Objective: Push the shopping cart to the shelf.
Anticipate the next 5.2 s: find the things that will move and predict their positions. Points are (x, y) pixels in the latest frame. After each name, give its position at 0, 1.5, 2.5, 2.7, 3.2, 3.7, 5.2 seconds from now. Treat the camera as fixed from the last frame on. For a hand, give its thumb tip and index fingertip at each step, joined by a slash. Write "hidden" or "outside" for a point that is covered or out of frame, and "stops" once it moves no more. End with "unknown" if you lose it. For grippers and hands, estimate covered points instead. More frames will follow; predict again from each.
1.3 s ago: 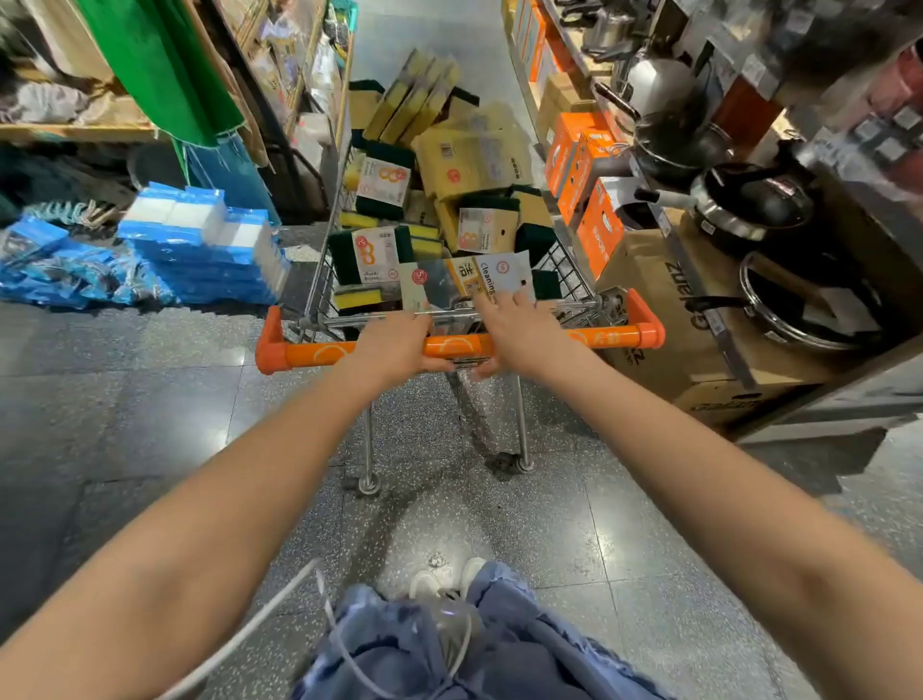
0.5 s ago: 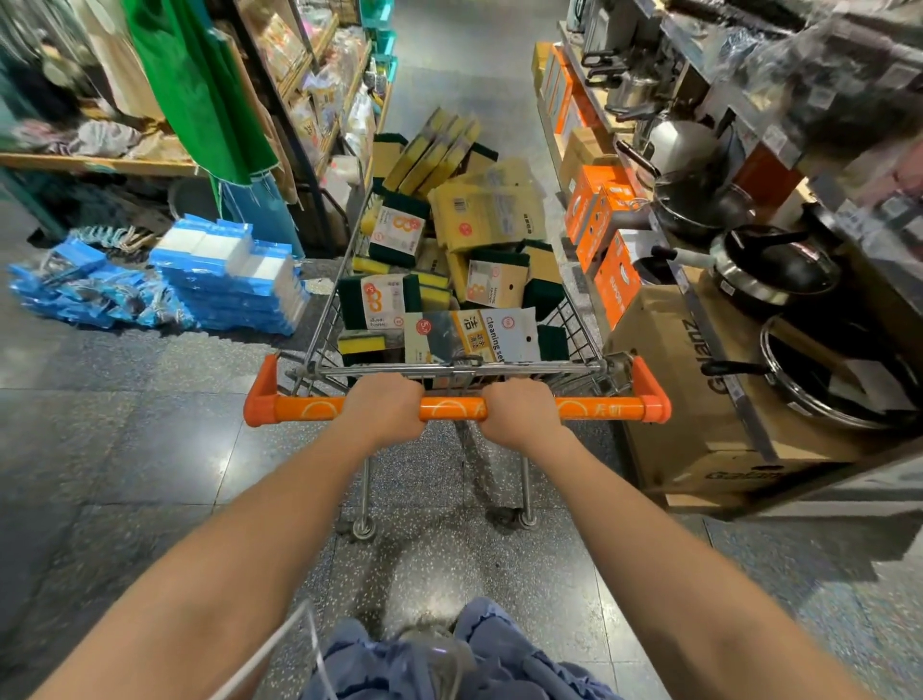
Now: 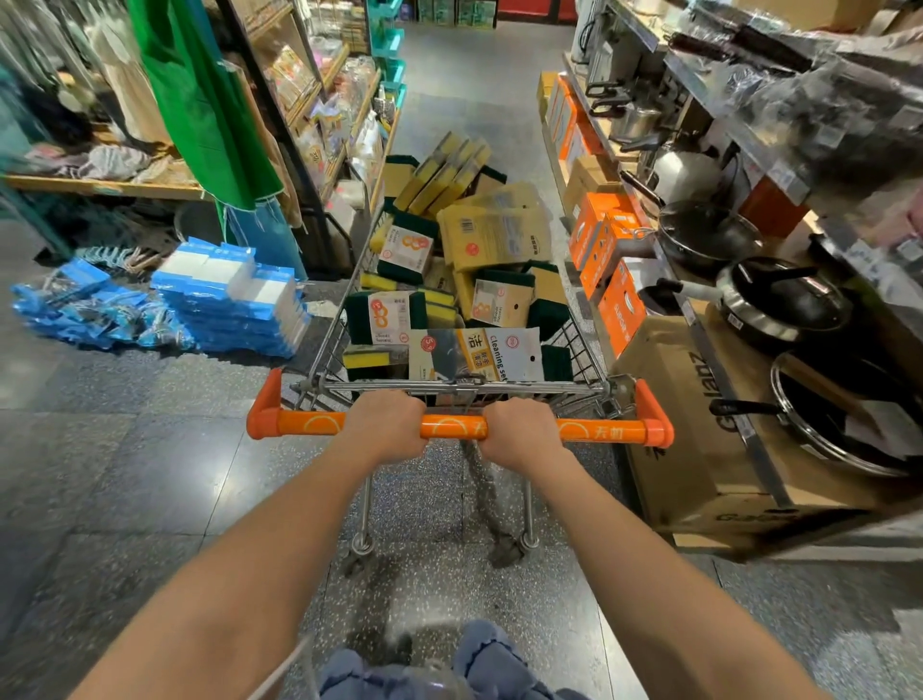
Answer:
shopping cart with orange handle: (456, 326) (500, 192) (498, 117) (500, 108) (500, 83) (498, 63) (518, 26)
left hand: (424, 430)/(414, 429) (490, 187)/(486, 190) (495, 90)/(491, 91) (494, 77)/(491, 78) (480, 50)/(476, 53) (482, 28)/(479, 30) outside
right hand: (485, 431)/(493, 433) (527, 190)/(533, 192) (533, 95)/(538, 93) (534, 84)/(536, 85) (532, 55)/(535, 58) (527, 32)/(530, 37) outside/(546, 0)

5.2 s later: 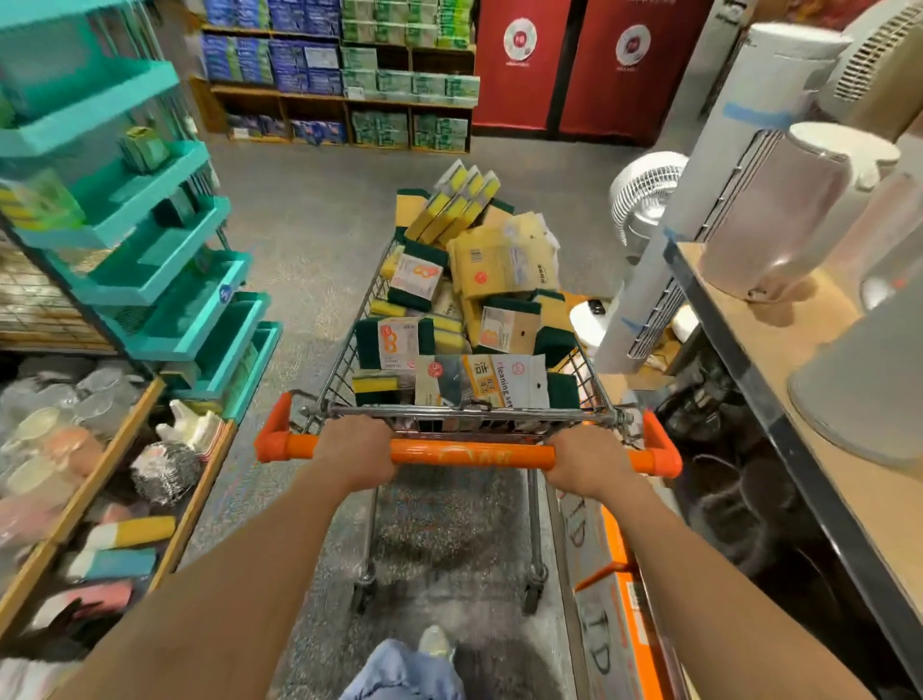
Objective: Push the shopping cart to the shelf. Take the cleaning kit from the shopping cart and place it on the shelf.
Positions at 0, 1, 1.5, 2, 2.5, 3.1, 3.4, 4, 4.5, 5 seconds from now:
shopping cart with orange handle: (469, 355) (483, 307) (493, 315) stops
cleaning set pack: (434, 202) (434, 202) (434, 202) (434, 202) (434, 202) (434, 202) (434, 202) (434, 202) (461, 184) (465, 196)
cleaning set pack: (453, 205) (453, 205) (453, 205) (453, 205) (453, 205) (453, 205) (453, 205) (453, 205) (453, 205) (492, 175)
cleaning set pack: (472, 209) (472, 209) (472, 209) (472, 209) (472, 209) (472, 209) (472, 209) (472, 209) (472, 209) (508, 177)
left hand: (389, 453)/(381, 451) (440, 349)/(432, 350) (442, 295)/(439, 299) (292, 201)/(295, 207) (249, 163)/(246, 163) (345, 84)/(344, 82) (391, 98)/(388, 96) (425, 142)/(428, 142) (449, 169)/(442, 192) (458, 175)/(458, 186)
right hand: (548, 464)/(558, 466) (561, 356)/(567, 358) (524, 271)/(537, 270) (363, 205)/(368, 210) (304, 181)/(303, 184) (382, 106)/(375, 104) (410, 104)/(405, 104) (444, 107)/(444, 107) (461, 137)/(495, 138) (458, 154)/(504, 159)

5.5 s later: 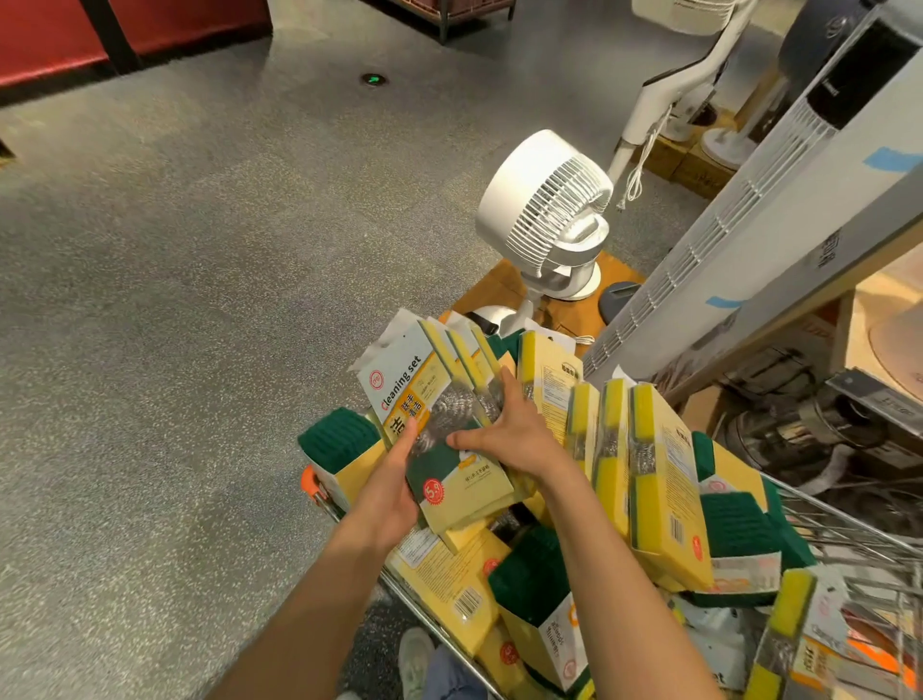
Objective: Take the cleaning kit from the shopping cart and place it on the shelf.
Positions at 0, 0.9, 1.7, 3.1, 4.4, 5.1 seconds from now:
cleaning set pack: (436, 427) (383, 378) outside outside outside outside
left hand: (421, 415)/(451, 425) (378, 402)/(372, 372) unknown
right hand: (433, 440)/(498, 360) (419, 437)/(417, 343) unknown

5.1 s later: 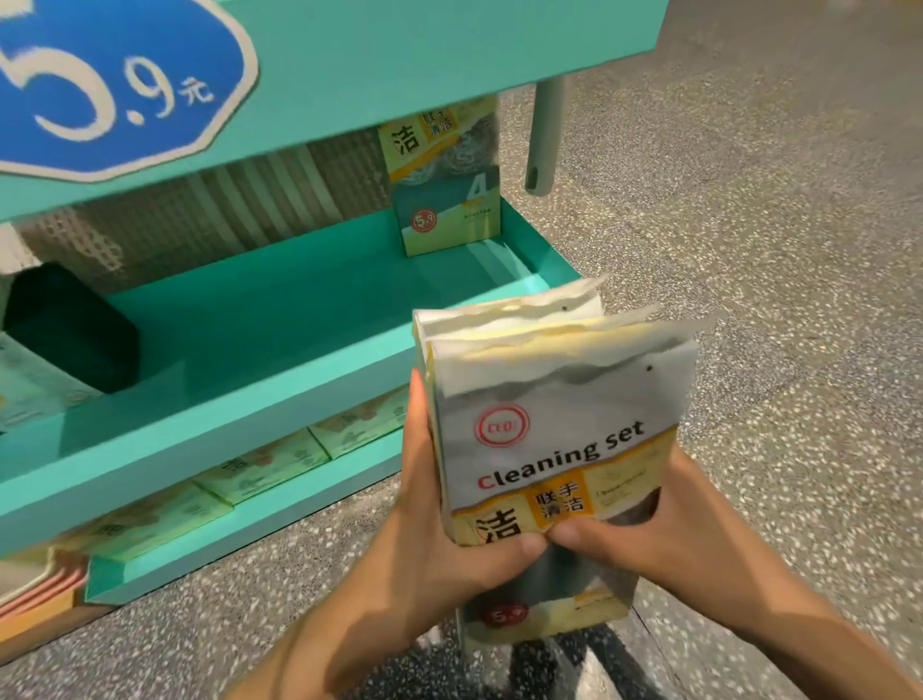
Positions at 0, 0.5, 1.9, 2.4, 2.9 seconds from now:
cleaning set pack: (555, 483) (495, 471) (611, 175) (528, 191) (472, 201)
cleaning set pack: hidden hidden (385, 511) (372, 510) (425, 450)
cleaning set pack: hidden hidden hidden (357, 396) (393, 297)
left hand: (548, 541)/(469, 421) (357, 375)/(368, 393) (355, 529)/(357, 483) (448, 598)/(398, 561) (436, 493)/(380, 402)
right hand: (532, 545)/(538, 449) (492, 478)/(491, 397) (584, 227)/(610, 160) unknown

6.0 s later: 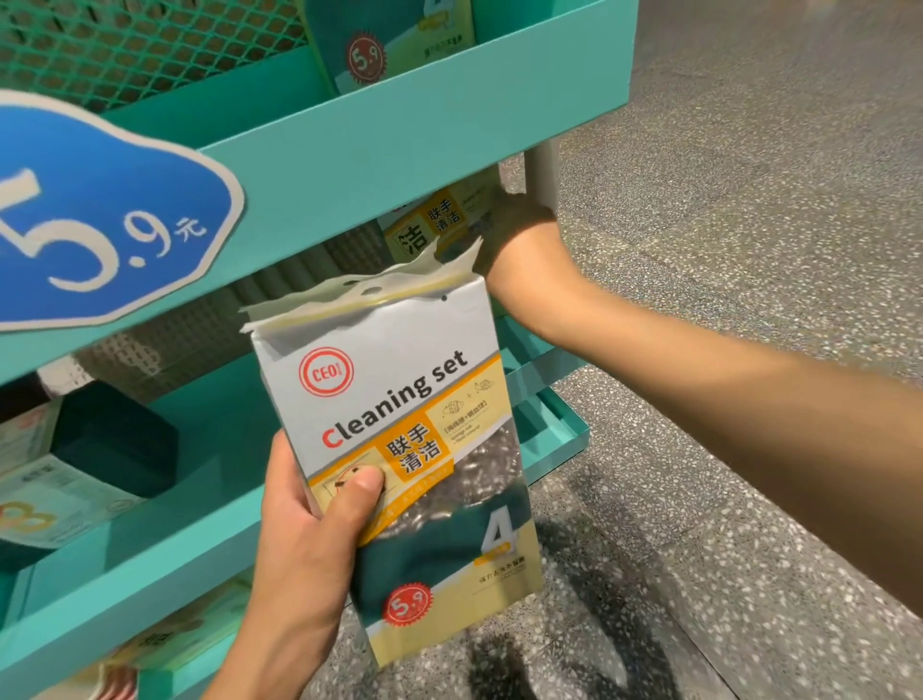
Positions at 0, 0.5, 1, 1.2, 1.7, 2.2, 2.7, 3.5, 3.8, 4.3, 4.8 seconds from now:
cleaning set pack: hidden (438, 440) (489, 450) (560, 423) (696, 205) (502, 269) (480, 261) (483, 259) (491, 243) stops
cleaning set pack: hidden hidden (318, 372) (343, 443) (364, 441) (360, 450) (367, 453) (384, 441) (382, 446) (429, 442) (427, 305)

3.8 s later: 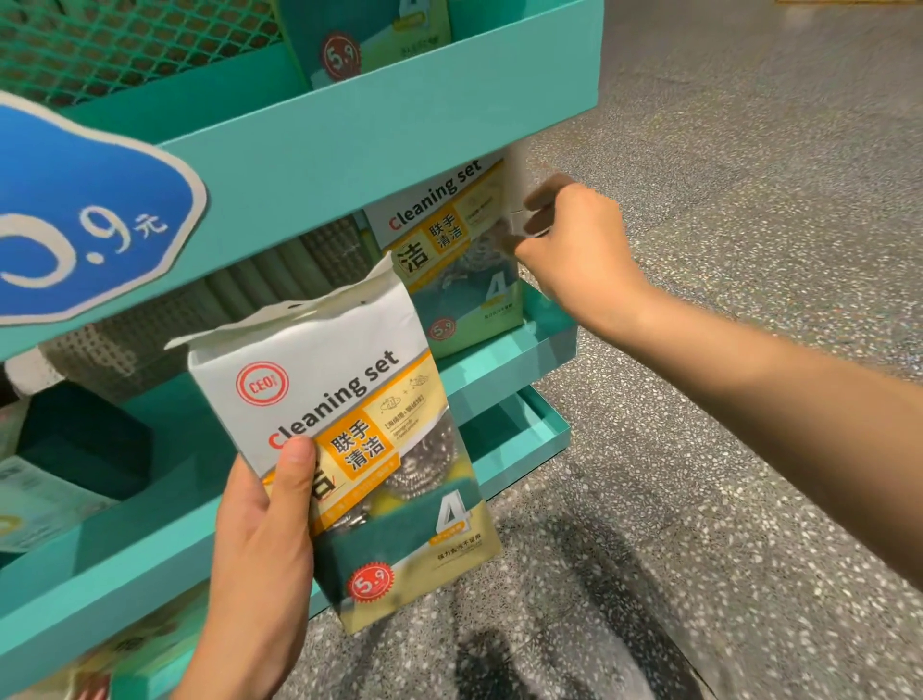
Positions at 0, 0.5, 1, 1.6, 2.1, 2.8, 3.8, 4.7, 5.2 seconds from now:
cleaning set pack: (350, 445) (398, 440) (391, 304) (511, 306) (460, 269) (455, 265) (472, 255) hidden hidden
left hand: (308, 454)/(312, 398) (360, 439)/(355, 377) (384, 420)/(342, 345) (443, 361)/(435, 299) (419, 313)/(418, 291) (441, 320)/(421, 282) (508, 349)/(508, 358) unknown
right hand: (518, 235)/(519, 213) (463, 464)/(452, 404) (493, 345)/(471, 261) (517, 327)/(516, 273) (493, 265)/(498, 254) (493, 264)/(482, 254) (610, 305)/(606, 315) unknown

